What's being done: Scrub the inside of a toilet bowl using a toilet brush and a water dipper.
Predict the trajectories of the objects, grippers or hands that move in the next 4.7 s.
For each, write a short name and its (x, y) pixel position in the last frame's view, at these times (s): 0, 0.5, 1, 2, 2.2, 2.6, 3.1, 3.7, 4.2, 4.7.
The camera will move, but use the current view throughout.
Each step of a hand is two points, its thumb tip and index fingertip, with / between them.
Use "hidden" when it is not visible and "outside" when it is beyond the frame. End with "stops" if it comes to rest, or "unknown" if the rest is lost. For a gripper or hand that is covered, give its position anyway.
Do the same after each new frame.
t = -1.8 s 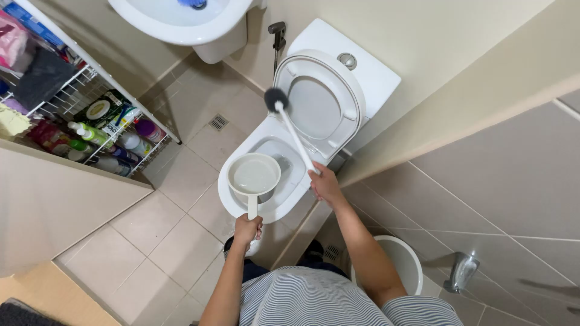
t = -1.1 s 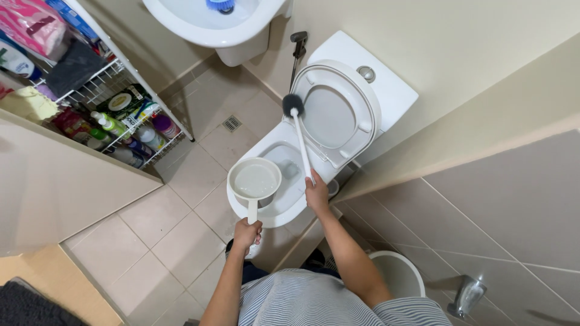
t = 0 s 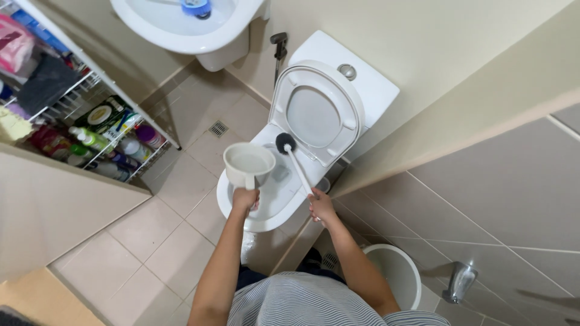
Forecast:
white plastic water dipper: (249, 165) (270, 106) (244, 157) (225, 180) (223, 180) (231, 178) (236, 181) (229, 181) (243, 180) (262, 179)
toilet brush with black head and white handle: (301, 173) (298, 165) (293, 150) (285, 148) (284, 136) (291, 167) (284, 149) (297, 168) (300, 160) (317, 173)
left hand: (258, 192)/(258, 195) (273, 146)/(271, 148) (252, 197)/(249, 201) (236, 224)/(234, 226) (234, 223)/(233, 226) (240, 223)/(239, 225) (242, 225)/(240, 227) (238, 225)/(236, 228) (248, 225)/(246, 227) (262, 225)/(260, 226)
right hand: (309, 195)/(311, 189) (310, 194)/(312, 185) (306, 183)/(310, 174) (296, 171)/(296, 167) (299, 168)/(297, 164) (299, 189)/(300, 178) (295, 175)/(297, 164) (311, 201)/(315, 190) (317, 192)/(319, 181) (331, 205)/(335, 195)

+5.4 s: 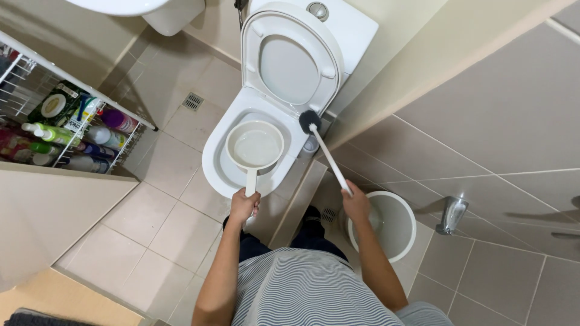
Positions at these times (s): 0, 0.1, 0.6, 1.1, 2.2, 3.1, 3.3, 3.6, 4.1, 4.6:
white plastic water dipper: (255, 148) (258, 149) (263, 149) (273, 148) (270, 145) (241, 149) (238, 155) (237, 161) stops
toilet brush with black head and white handle: (329, 156) (323, 156) (342, 154) (347, 145) (342, 137) (293, 101) (281, 131) (286, 173) (288, 176) (283, 174)
left hand: (259, 195)/(258, 196) (261, 196)/(259, 197) (264, 197)/(261, 199) (271, 197)/(268, 198) (269, 193)/(266, 195) (252, 198)/(250, 199) (250, 201)/(248, 202) (246, 204)/(244, 207) (250, 189)/(250, 197) (250, 193)/(249, 199)
right hand: (342, 189)/(348, 180) (335, 184)/(337, 177) (356, 197)/(356, 189) (360, 203)/(360, 192) (348, 202)/(356, 186) (309, 158)/(307, 156) (304, 169)/(303, 167) (302, 209)/(304, 204) (309, 210)/(313, 202) (306, 199)/(307, 192)

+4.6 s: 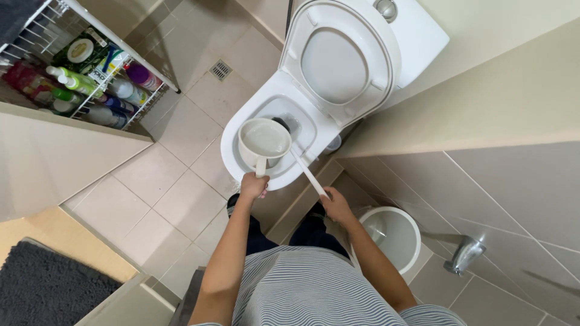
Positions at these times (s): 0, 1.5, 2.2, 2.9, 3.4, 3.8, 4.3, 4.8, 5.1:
white plastic water dipper: (264, 142) (221, 173) (218, 177) (222, 185) (214, 181) (209, 180) (214, 179) (217, 178) (208, 178)
toilet brush with black head and white handle: (303, 165) (267, 147) (279, 133) (265, 147) (270, 186) (285, 189) (302, 182) (276, 172) (285, 176)
left hand: (268, 178)/(266, 184) (241, 214)/(241, 219) (238, 219)/(238, 221) (238, 228)/(236, 230) (235, 222)/(235, 225) (231, 222)/(229, 223) (234, 222)/(232, 224) (235, 221)/(234, 224) (230, 219)/(229, 222)
right hand: (322, 196)/(323, 188) (294, 172)/(289, 162) (297, 165)/(292, 152) (290, 175)/(286, 161) (304, 203)/(294, 194) (323, 206)/(314, 196) (331, 200)/(327, 190) (295, 194)/(293, 183) (314, 199)/(309, 187)

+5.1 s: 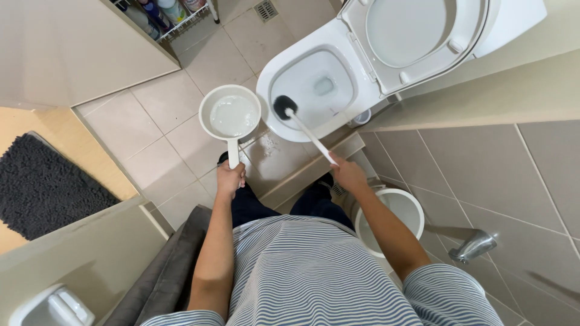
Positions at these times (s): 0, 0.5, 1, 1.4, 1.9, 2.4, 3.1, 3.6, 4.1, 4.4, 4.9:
white plastic water dipper: (230, 115) (224, 120) (228, 121) (229, 120) (229, 121) (230, 117) (261, 111) (276, 105) (281, 112) stops
toilet brush with black head and white handle: (309, 135) (294, 138) (296, 140) (315, 123) (306, 127) (301, 130) (319, 133) (315, 135) (345, 140) (337, 139) (348, 146)
left hand: (243, 164)/(242, 167) (237, 166)/(236, 168) (240, 167)/(239, 170) (241, 168)/(239, 169) (241, 168)/(240, 170) (242, 164)/(242, 166) (261, 155)/(259, 155) (279, 143)/(275, 141) (275, 153)/(272, 158) stops
right hand: (333, 166)/(331, 153) (320, 167)/(316, 156) (324, 170)/(321, 157) (337, 162)/(336, 149) (331, 164)/(330, 150) (331, 165)/(327, 151) (334, 161)/(333, 154) (332, 168)/(333, 157) (353, 169)/(354, 158) (349, 165)/(346, 156) (355, 182)/(356, 170)

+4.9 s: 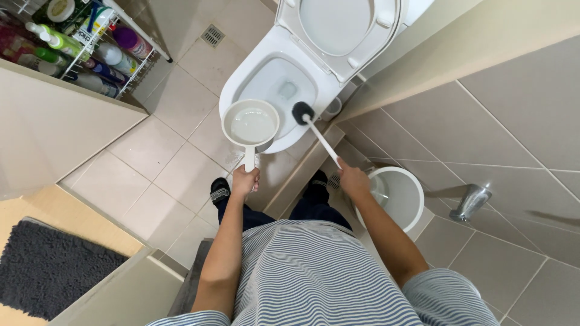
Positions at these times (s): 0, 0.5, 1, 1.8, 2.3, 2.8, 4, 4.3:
white plastic water dipper: (250, 126) (251, 123) (258, 121) (258, 119) (263, 119) (252, 118) (229, 126) (223, 129)
toilet brush with black head and white handle: (322, 139) (334, 153) (322, 152) (335, 140) (331, 116) (334, 114) (308, 147) (306, 143)
left hand: (258, 169)/(256, 171) (259, 167)/(258, 167) (263, 166)/(260, 167) (261, 166)/(260, 168) (263, 165)/(261, 167) (257, 166)/(254, 167) (242, 172)/(241, 173) (238, 173)/(238, 175)
right hand: (338, 171)/(337, 159) (352, 188)/(352, 174) (343, 185)/(343, 173) (348, 174)/(350, 161) (341, 148)/(343, 137) (341, 145)/(345, 134) (328, 172)/(326, 160) (322, 164)/(320, 156)

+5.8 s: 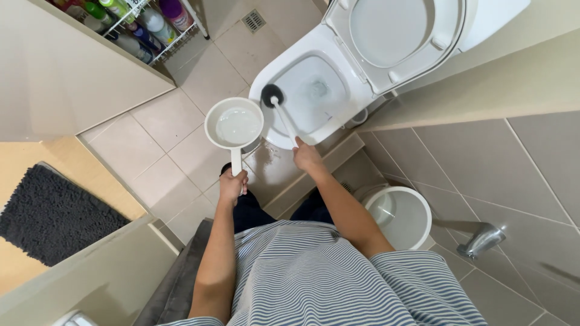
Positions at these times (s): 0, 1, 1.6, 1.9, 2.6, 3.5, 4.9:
toilet brush with black head and white handle: (285, 120) (310, 91) (333, 71) (352, 108) (326, 81) (289, 110) (352, 132)
right hand: (295, 147)/(298, 137) (328, 108)/(325, 104) (355, 84)/(353, 84) (372, 112)/(372, 112) (338, 100)/(339, 97) (290, 133)/(289, 138) (365, 151)/(368, 150)

